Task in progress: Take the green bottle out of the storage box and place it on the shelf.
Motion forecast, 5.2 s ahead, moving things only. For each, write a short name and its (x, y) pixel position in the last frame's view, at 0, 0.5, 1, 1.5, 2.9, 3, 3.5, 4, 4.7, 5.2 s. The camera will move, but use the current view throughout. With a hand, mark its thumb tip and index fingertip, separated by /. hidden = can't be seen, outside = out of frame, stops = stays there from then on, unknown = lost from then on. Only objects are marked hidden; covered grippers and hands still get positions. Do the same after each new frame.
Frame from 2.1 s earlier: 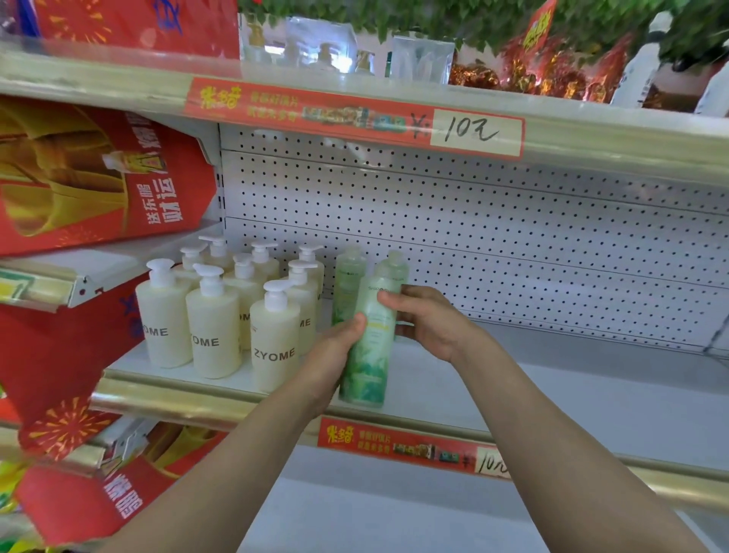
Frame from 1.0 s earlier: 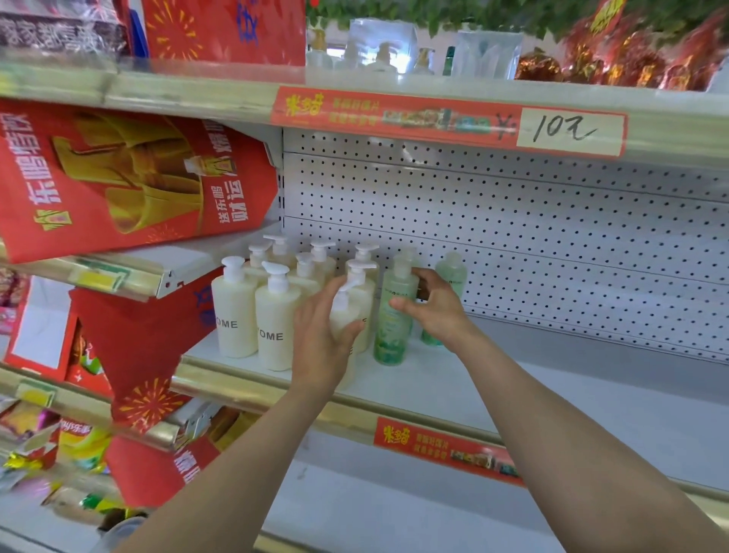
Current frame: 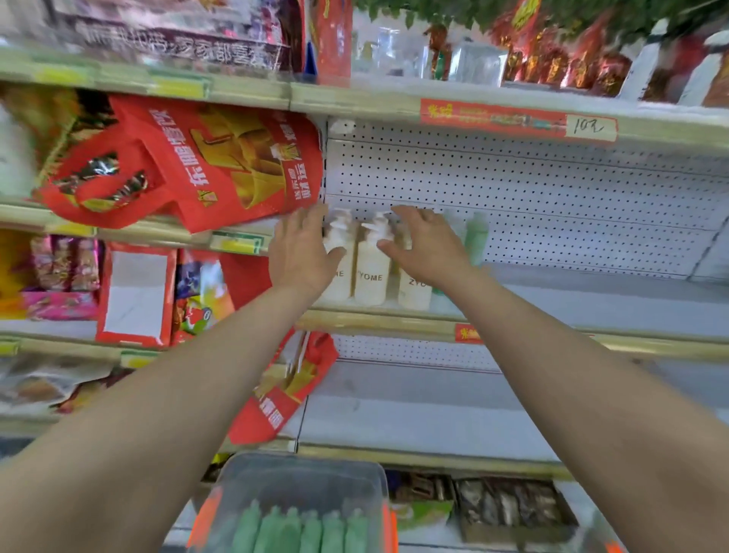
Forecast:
green bottle: (357, 532) (357, 532) (357, 532) (353, 541) (474, 290) (485, 266) (481, 255) stops
green bottle: (289, 532) (289, 532) (289, 532) (287, 538) (398, 348) (408, 333) (454, 296) (474, 292) (501, 283) (554, 254)
left hand: (341, 247)/(325, 204) (294, 401)/(276, 370) (295, 544)/(270, 528) outside/(271, 534) (414, 350)/(414, 350) (424, 334)/(420, 331) (471, 297)/(456, 291) (487, 293)/(477, 286) (510, 282)/(508, 284) (541, 236)/(514, 228)
right hand: (381, 240)/(395, 207) (326, 390)/(339, 362) (331, 535)/(355, 526) outside/(363, 551) (467, 289)/(474, 286) (478, 271)/(487, 265) (476, 266)/(487, 252) (478, 266)/(491, 253) (507, 249)/(495, 259) (559, 222)/(550, 233)

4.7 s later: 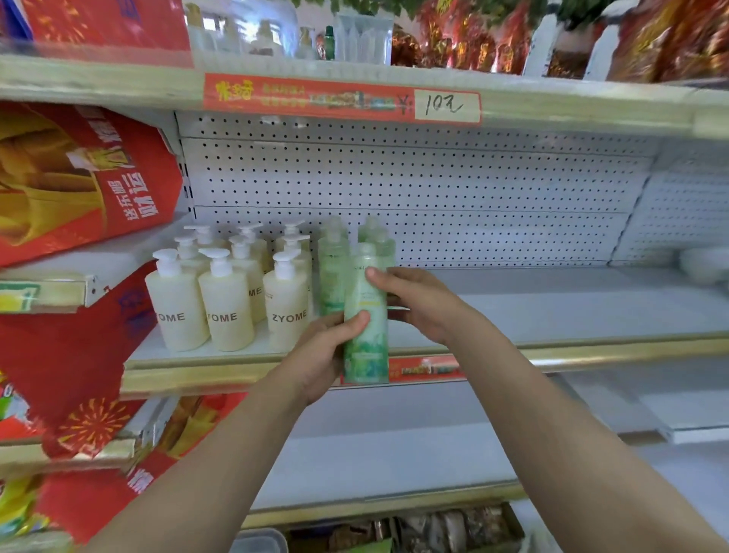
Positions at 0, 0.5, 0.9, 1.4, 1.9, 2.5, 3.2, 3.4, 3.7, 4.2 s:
green bottle: (366, 318) (436, 270) (437, 254) (417, 256) (414, 254) (406, 257) stops
left hand: (372, 317)/(380, 315) (415, 249)/(390, 239) (398, 243)/(383, 224) (389, 251)/(384, 226) (390, 251)/(382, 229) (350, 228)/(330, 194) (89, 331)/(73, 289) (87, 413)/(71, 379) (94, 534)/(88, 502) outside
right hand: (368, 272)/(362, 284) (437, 230)/(432, 242) (432, 237)/(435, 231) (411, 247)/(413, 234) (408, 246)/(409, 235) (397, 219)/(415, 198) (150, 318)/(193, 266) (135, 407)/(178, 355) (163, 521)/(200, 473) outside

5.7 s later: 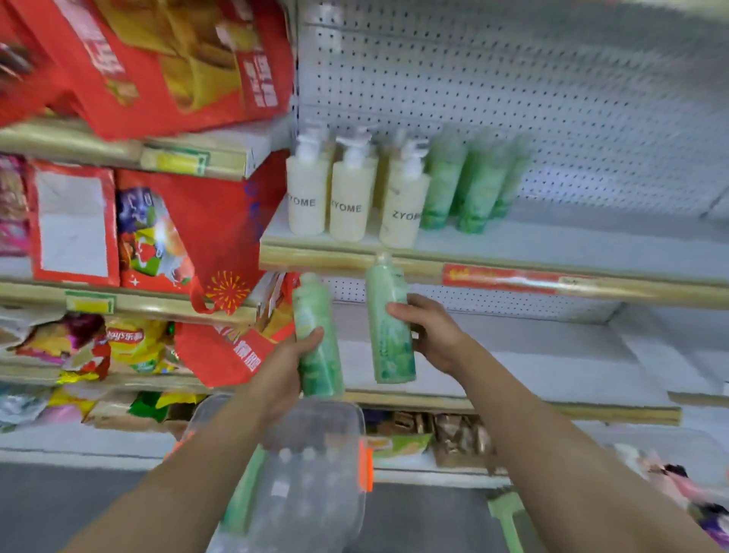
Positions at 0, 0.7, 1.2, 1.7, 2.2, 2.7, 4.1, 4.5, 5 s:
green bottle: (390, 320) (456, 196) (448, 199) stops
green bottle: (318, 337) (403, 238) (427, 232) (486, 224) (511, 192) (507, 200) (522, 194) stops
left hand: (325, 333)/(328, 331) (421, 233)/(409, 227) (450, 229)/(431, 221) (517, 221)/(486, 213) (486, 181)/(469, 152) (471, 193)/(464, 164) (466, 198)/(461, 167) (471, 194)/(461, 167) (465, 192)/(460, 155)
right hand: (387, 311)/(385, 305) (453, 198)/(463, 185) (443, 208)/(453, 198) (497, 180)/(491, 174) (524, 162)/(529, 147) (522, 174)/(513, 159) (533, 179)/(528, 164) (533, 179)/(529, 164) (541, 159)/(562, 133)

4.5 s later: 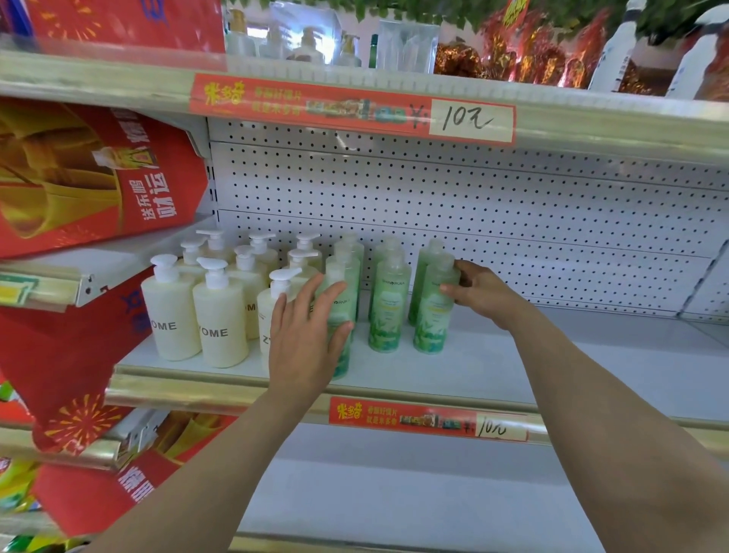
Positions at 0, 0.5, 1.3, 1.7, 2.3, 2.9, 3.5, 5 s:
green bottle: hidden hidden outside outside outside outside outside (379, 324)
green bottle: hidden hidden outside outside outside outside outside (336, 384)
left hand: (346, 318)/(337, 284) (336, 316)/(330, 274) (71, 323)/(68, 284) (48, 464)/(49, 431) outside outside outside (349, 391)/(342, 369)
right hand: (442, 289)/(441, 271) (438, 272)/(464, 242) (129, 318)/(192, 273) (95, 466)/(156, 420) outside outside outside (371, 329)/(390, 302)

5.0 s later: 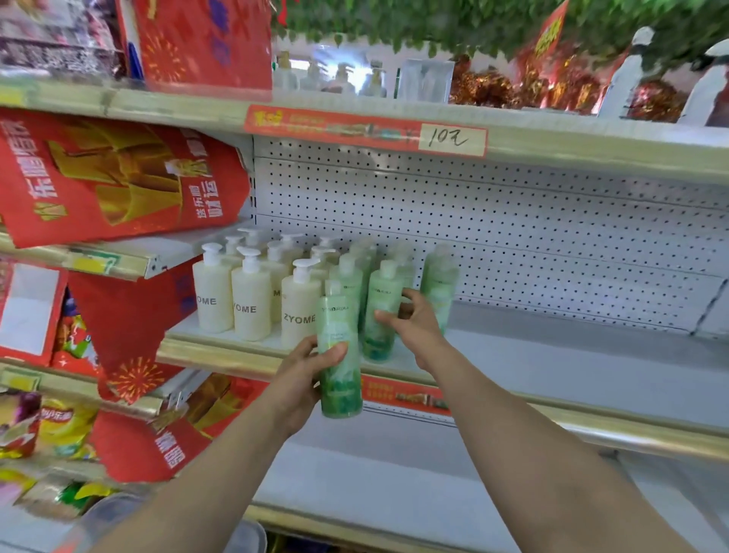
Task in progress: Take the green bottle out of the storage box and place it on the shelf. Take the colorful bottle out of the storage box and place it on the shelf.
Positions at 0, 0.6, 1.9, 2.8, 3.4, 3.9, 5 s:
green bottle: (338, 351) (411, 305) (434, 320) (433, 305) stops
left hand: (346, 351)/(344, 340) (431, 304)/(416, 294) (402, 301)/(392, 274) (574, 398)/(533, 339) outside/(629, 525) outside outside
right hand: (374, 313)/(393, 294) (408, 268)/(407, 268) (431, 305)/(446, 292) (653, 413)/(670, 368) outside outside outside

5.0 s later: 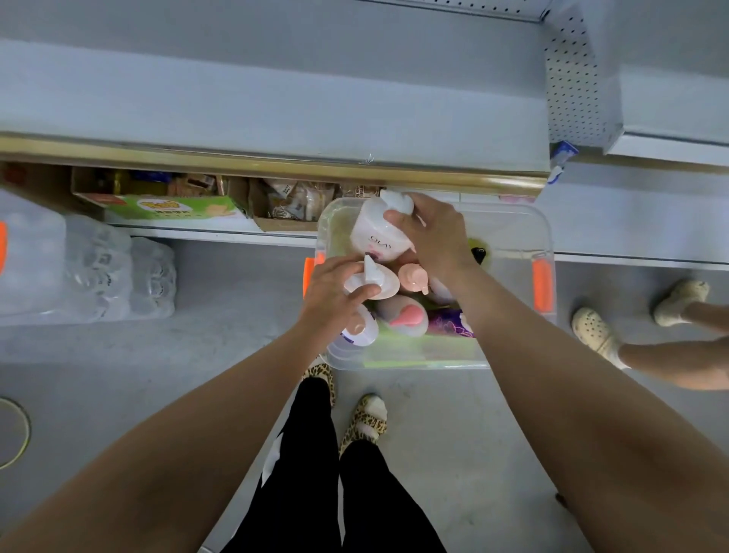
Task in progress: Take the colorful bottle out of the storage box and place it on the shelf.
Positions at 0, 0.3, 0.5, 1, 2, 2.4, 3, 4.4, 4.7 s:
Olay pump bottle with pink flowers: (382, 228) (409, 205) (436, 201) (506, 227) hidden hidden hidden hidden hidden
left hand: (374, 287)/(365, 265) (382, 291)/(373, 259) (379, 300)/(372, 266) (392, 284)/(388, 255) unknown
right hand: (388, 212)/(395, 214) (442, 137)/(440, 154) (471, 117)/(464, 136) (576, 121)/(543, 150) unknown

